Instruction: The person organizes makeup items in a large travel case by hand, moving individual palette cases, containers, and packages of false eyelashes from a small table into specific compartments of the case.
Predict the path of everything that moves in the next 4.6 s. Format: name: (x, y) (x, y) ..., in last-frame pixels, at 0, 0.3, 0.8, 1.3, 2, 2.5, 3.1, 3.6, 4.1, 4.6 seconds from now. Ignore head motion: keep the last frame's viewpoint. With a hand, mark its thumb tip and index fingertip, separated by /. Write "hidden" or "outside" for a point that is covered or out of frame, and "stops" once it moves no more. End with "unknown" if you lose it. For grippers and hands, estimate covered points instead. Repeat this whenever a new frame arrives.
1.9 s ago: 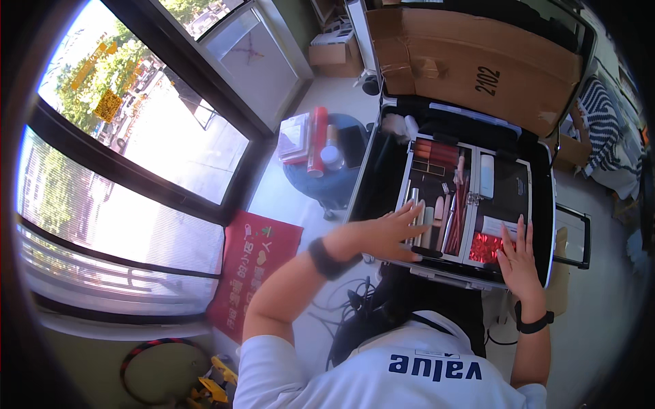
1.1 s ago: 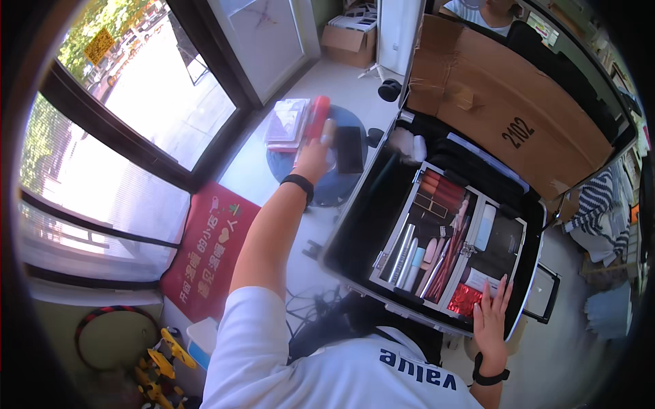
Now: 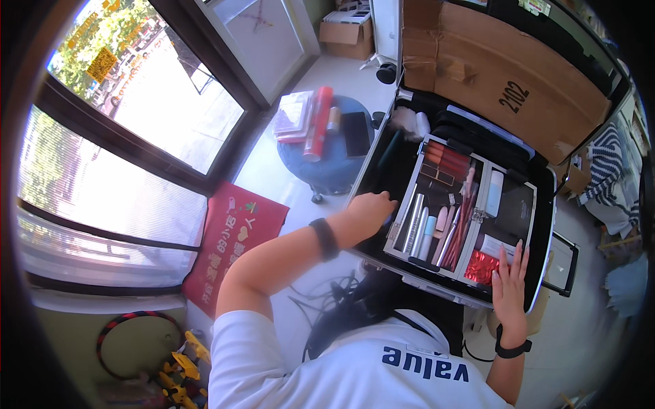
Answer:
clear round jar with white lid: (388, 219) (384, 224) (374, 222) stops
small beige foundation bottle: (334, 119) (334, 119) (334, 119) (333, 115) (348, 121) (366, 154) (384, 193) stops
red spray can: (318, 123) (318, 123) (318, 123) (318, 123) (318, 123) (318, 123) (318, 123) (320, 120) (322, 125) (371, 146)
left hand: (374, 217)/(391, 205) (373, 224)/(389, 212) (338, 141)/(343, 120) (338, 129)/(340, 118) (340, 117)/(338, 103) (395, 182)/(397, 176) (378, 176)/(378, 175) (325, 147)/(309, 155) (323, 154)/(312, 160) (352, 193)/(340, 190)

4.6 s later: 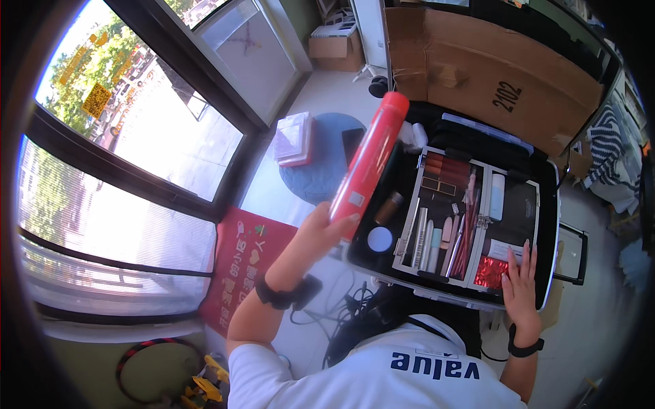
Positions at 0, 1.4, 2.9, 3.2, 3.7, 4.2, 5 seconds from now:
red spray can: (368, 166) (402, 168) (414, 195) stops
stack of clear plastic eyelash packs: (292, 136) (292, 136) (293, 135) (292, 136) (304, 141) (392, 212) (473, 240)
red and white eyelash box: hidden hidden hidden hidden (312, 170) (362, 187) (497, 240)
white box with heart window: hidden hidden hidden hidden hidden (417, 142) (500, 183)
left hand: (355, 214)/(343, 211) (381, 217)/(376, 208) (294, 140)/(285, 152) (282, 145)/(283, 150) (293, 148)/(298, 151) (364, 233)/(367, 195) (464, 251)/(458, 204)
right hand: (509, 275)/(512, 250) (506, 276)/(509, 251) (511, 285)/(514, 261) (513, 288)/(515, 263) (511, 286)/(514, 262) (503, 277)/(510, 251) (482, 239)/(499, 209)

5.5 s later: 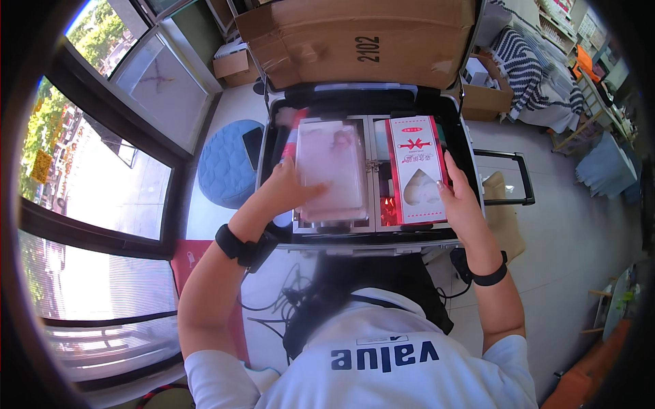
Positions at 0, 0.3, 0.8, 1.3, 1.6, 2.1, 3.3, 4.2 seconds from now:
red and white eyelash box: (418, 170) (395, 177) (388, 167) (402, 168) (402, 171) (394, 186) (405, 177) (407, 177)
left hand: (325, 187)/(305, 160) (350, 206)/(337, 153) (366, 210)/(360, 169) (377, 214)/(384, 192) (380, 222)/(388, 206) (383, 235)/(388, 222) (404, 227)/(408, 184) (391, 202)/(393, 172)
right hand: (439, 185)/(447, 153) (427, 196)/(428, 153) (379, 226)/(411, 160) (387, 230)/(424, 155) (390, 242)/(426, 156) (390, 263)/(415, 166) (397, 259)/(420, 159) (396, 243)/(429, 164)

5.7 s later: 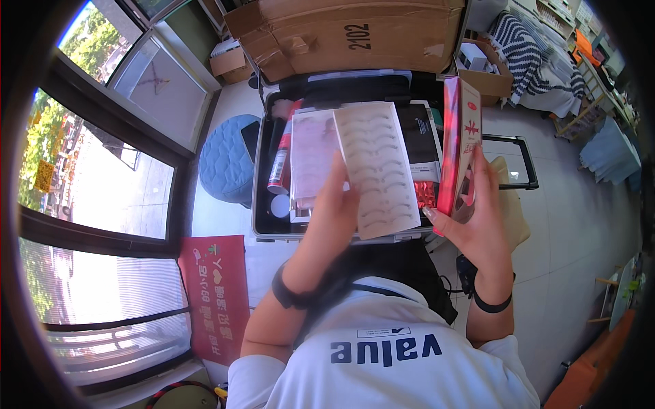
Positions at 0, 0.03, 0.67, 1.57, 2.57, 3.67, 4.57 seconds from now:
stack of clear plastic eyelash packs: (316, 156) (316, 156) (316, 156) (332, 150) (323, 157) (399, 162) (394, 158)
red and white eyelash box: (460, 153) (454, 156) (400, 166) (463, 170) (453, 183) stops
white box with heart window: hidden hidden hidden hidden (317, 112) (322, 157) (268, 176)
pink eyelash box: hidden hidden hidden hidden hidden (344, 195) (326, 150)
left hand: (359, 188)/(348, 143) (362, 190)/(350, 145) (394, 187)/(365, 148) (332, 180)/(336, 157) (309, 192)/(288, 159) (312, 175)/(290, 153) (258, 196)/(246, 174)
right hand: (432, 210)/(482, 144) (428, 214)/(477, 145) (389, 232)/(412, 165) (468, 199)/(476, 169) (399, 201)/(395, 179) (405, 185)/(412, 157) (330, 201)/(350, 136)

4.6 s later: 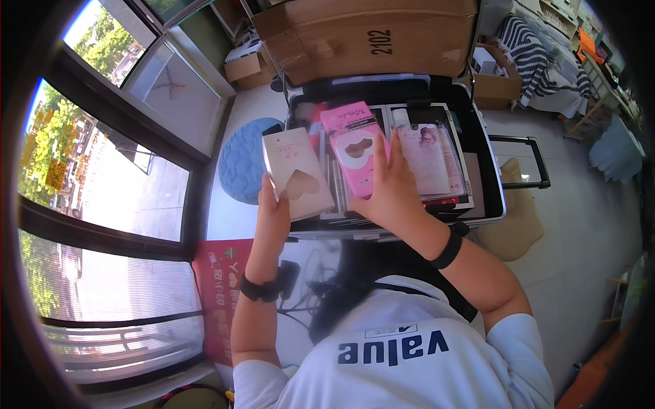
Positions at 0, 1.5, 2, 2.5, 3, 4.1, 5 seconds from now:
red and white eyelash box: (473, 184) (473, 184) (473, 184) (473, 184) (473, 184) (473, 184) (464, 199)
white box with heart window: (297, 174) (367, 166) stops
pink eyelash box: (357, 148) (422, 164) (389, 178) (387, 178) (381, 184) (445, 159) (405, 168)
left hand: (286, 194)/(273, 173) (373, 224)/(366, 175) (375, 228)/(359, 178) (358, 196)/(341, 153) (359, 146)/(351, 146) (429, 178)/(420, 126) (391, 192)/(385, 142)
right hand: (360, 198)/(381, 135) (433, 221)/(460, 153) (400, 232)/(415, 164) (400, 233)/(410, 167) (394, 236)/(403, 171) (489, 174)/(486, 160) (452, 177)/(435, 151)

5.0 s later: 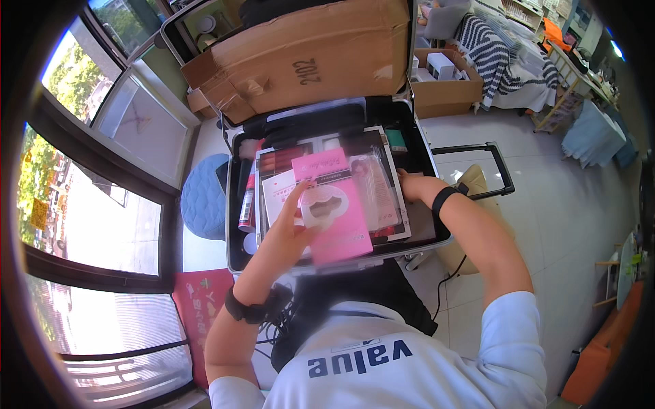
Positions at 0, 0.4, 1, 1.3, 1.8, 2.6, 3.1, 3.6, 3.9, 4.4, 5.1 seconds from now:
red and white eyelash box: (420, 217) (419, 216) (436, 205) (427, 204) (409, 202) (425, 219) (413, 223) (412, 221) (435, 218) hidden hidden
pink eyelash box: (331, 206) (330, 205) (396, 208) (428, 213) (442, 214) (388, 181) (351, 200) (344, 200) (375, 199) (432, 220) (440, 212)
left hand: (317, 231)/(307, 182) (315, 230)/(303, 182) (380, 229)/(376, 180) (417, 232)/(408, 190) (427, 254)/(423, 234) (371, 196)/(377, 189) (333, 216)/(322, 189) (324, 221)/(322, 195) (350, 218)/(347, 187) (419, 241)/(424, 222) (440, 223)/(440, 225)
right hand: (405, 196)/(386, 171) (402, 191)/(397, 175) (434, 204)/(424, 201) (439, 170)/(419, 181) (447, 187)/(441, 184) (411, 192)/(405, 186) (397, 201)/(389, 178) (393, 194)/(384, 176) (418, 186)/(411, 180) (433, 170)/(419, 175) (444, 193)/(442, 159)

